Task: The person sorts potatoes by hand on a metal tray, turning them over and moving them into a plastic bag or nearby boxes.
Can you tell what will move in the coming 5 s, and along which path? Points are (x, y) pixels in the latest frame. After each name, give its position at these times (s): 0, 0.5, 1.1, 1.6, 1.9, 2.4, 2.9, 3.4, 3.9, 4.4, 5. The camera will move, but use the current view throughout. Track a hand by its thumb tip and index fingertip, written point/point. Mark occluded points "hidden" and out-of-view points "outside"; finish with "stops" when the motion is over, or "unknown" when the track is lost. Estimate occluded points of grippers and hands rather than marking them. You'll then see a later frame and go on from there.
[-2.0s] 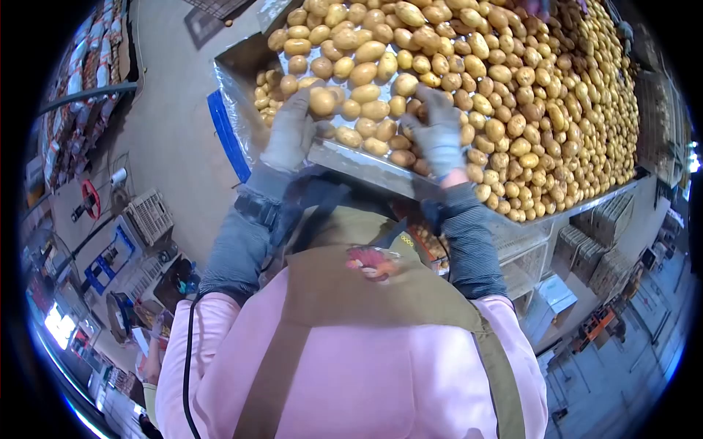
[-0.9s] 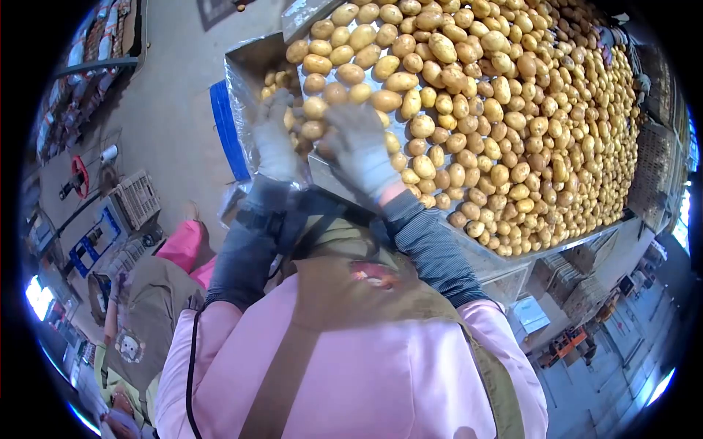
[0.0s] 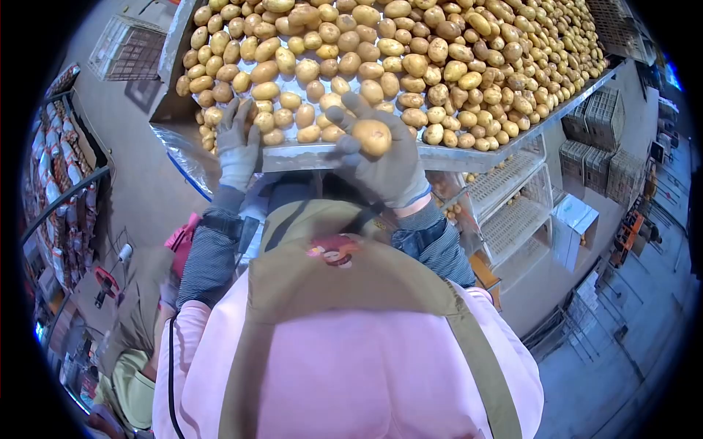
oval yellow potato: hidden hidden hidden hidden hidden hidden hidden (410, 134) (475, 223) (464, 276) hidden
left hand: (252, 126)/(247, 100) (208, 132)/(204, 129) (183, 120)/(190, 114) (235, 125)/(202, 118) (213, 137)/(192, 131) (210, 123)/(194, 119) (229, 109)/(219, 89) (291, 72)/(291, 41) (358, 141)/(368, 119) (318, 152)/(330, 140) (277, 159)/(285, 149)
right hand: (380, 118)/(348, 101) (500, 156)/(512, 144) (190, 68)/(184, 55) (251, 69)/(252, 61) (268, 73)/(265, 48) (256, 88)/(252, 78) (318, 39)/(315, 36) (421, 143)/(404, 121) (479, 223)/(470, 210) (476, 268)/(465, 267) (497, 302)/(497, 293)

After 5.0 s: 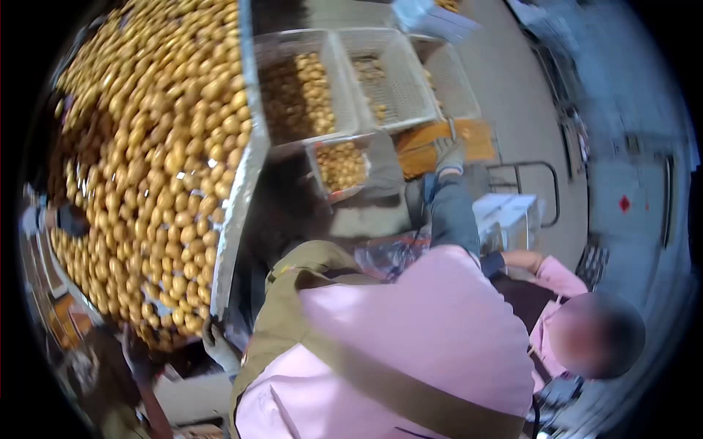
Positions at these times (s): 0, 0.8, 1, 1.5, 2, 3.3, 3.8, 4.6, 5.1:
left hand: (213, 323)/(209, 313) (195, 340)/(191, 349) (196, 342)/(187, 348) (183, 301)/(176, 297) (190, 333)/(185, 326) (188, 343)/(187, 335) (186, 318)/(181, 312) (194, 311)/(189, 316) (194, 303)/(183, 299)
right hand: (460, 139)/(452, 133) (149, 282)/(133, 280) (153, 286)/(145, 287) (170, 274)/(153, 266) (150, 276)/(137, 283) (139, 324)/(134, 317) (228, 218)/(236, 230) (190, 260)/(185, 258) (281, 208)/(279, 202)

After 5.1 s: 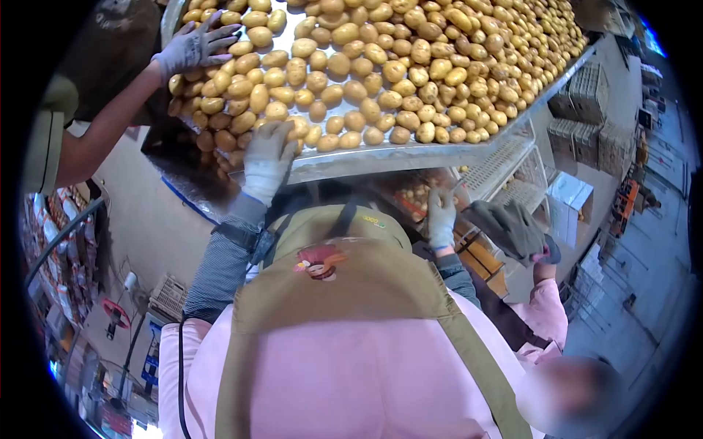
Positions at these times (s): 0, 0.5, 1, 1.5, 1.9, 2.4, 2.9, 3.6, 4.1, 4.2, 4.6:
left hand: (293, 142)/(291, 124) (284, 151)/(295, 126) (202, 153)/(191, 140) (210, 113)/(189, 114) (187, 146)/(186, 143) (196, 127)/(194, 124) (183, 117)/(175, 114) (212, 136)/(201, 124) (213, 140)/(204, 135) (219, 139)/(208, 134) (223, 163)/(207, 150)
right hand: (430, 196)/(432, 191) (381, 131)/(387, 119) (230, 108)/(224, 79) (273, 154)/(258, 142) (212, 87)/(202, 69) (251, 155)/(236, 139) (217, 129)/(202, 107) (288, 132)/(280, 104) (284, 32)/(289, 21) (283, 34)/(290, 26) (341, 24)/(325, 27)

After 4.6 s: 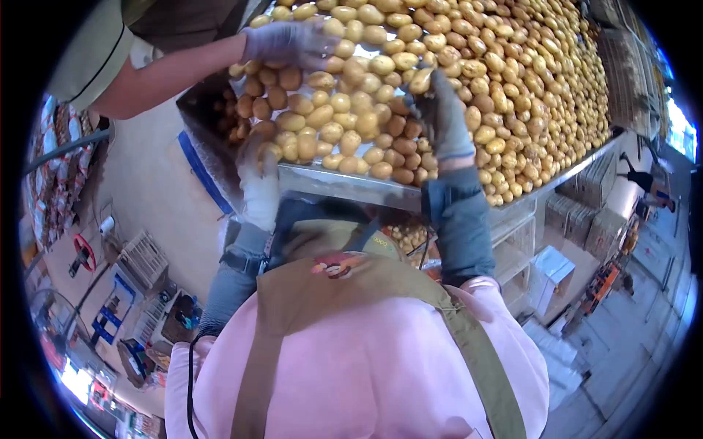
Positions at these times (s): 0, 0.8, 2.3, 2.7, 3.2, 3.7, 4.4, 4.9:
oblong pale yellow potato: (421, 80) (416, 174) (530, 238) (520, 227) hidden hidden hidden hidden
left hand: (272, 153)/(259, 134) (333, 84)/(328, 70) (411, 180)/(405, 193) (375, 186)/(375, 195) (346, 178)/(353, 180) (363, 179)/(368, 183) (381, 184)/(383, 184) (371, 177)/(376, 180)
right hand: (433, 73)/(416, 67) (411, 178)/(420, 155) (513, 241)/(515, 234) (532, 232)/(531, 226) (460, 111)/(477, 111) (544, 182)/(554, 182) (525, 145)/(542, 144) (550, 233)/(553, 242)

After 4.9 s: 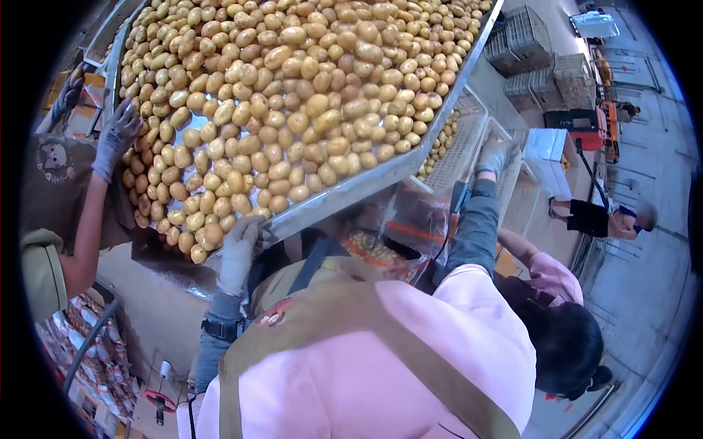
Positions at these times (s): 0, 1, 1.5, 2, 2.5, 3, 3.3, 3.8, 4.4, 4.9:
oval golden potato: hidden hidden (340, 38) (465, 162) (373, 167) hidden hidden hidden hidden hidden
brownish yellow potato: hidden hidden hidden hidden hidden (356, 106) (302, 132) hidden hidden hidden
left hand: (255, 225)/(265, 222) (265, 218)/(274, 215) (272, 201)/(279, 196) (339, 108)/(331, 101) (343, 122)/(343, 112) (342, 101)/(344, 89) (293, 136)/(301, 119) (219, 271)/(212, 262) (189, 255)/(177, 253) (198, 234)/(187, 230)
right hand: (494, 126)/(507, 132) (421, 82)/(422, 71) (335, 42)/(341, 33) (445, 165)/(446, 158) (381, 155)/(368, 149) (422, 120)/(424, 113) (330, 138)/(320, 125) (405, 109)/(416, 94) (196, 225)/(183, 219) (204, 226)/(190, 218)

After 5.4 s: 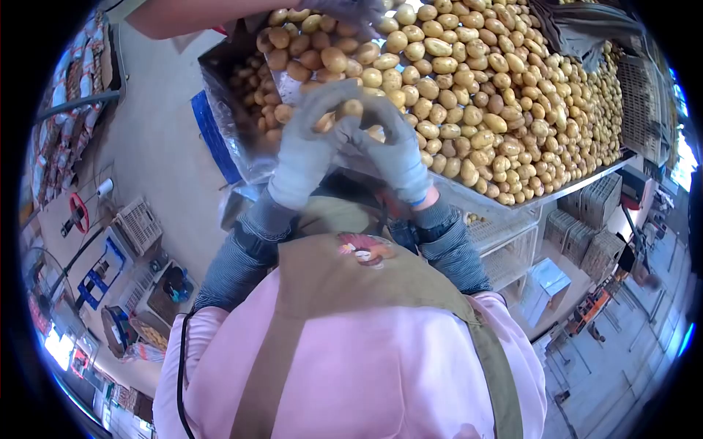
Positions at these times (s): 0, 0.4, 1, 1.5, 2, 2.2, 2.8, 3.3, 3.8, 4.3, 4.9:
small yellow potato: (351, 109) (406, 175) hidden hidden hidden hidden hidden hidden hidden hidden hidden
left hand: (359, 122)/(353, 89) (397, 165)/(400, 157) (271, 100)/(267, 90) (254, 42)/(253, 45) (273, 57)/(269, 54) (289, 44)/(271, 37) (235, 87)/(244, 79) (277, 119)/(270, 108) (255, 111)/(260, 99) (266, 94)/(264, 85) (270, 84)/(276, 98)
right hand: (345, 134)/(356, 103) (396, 185)/(403, 165) (346, 93)/(349, 69) (295, 55)/(295, 41) (296, 101)/(294, 76) (304, 47)/(307, 22) (313, 76)/(315, 45) (322, 121)/(311, 94) (329, 111)/(327, 75) (302, 74)/(301, 49) (317, 55)/(328, 48)

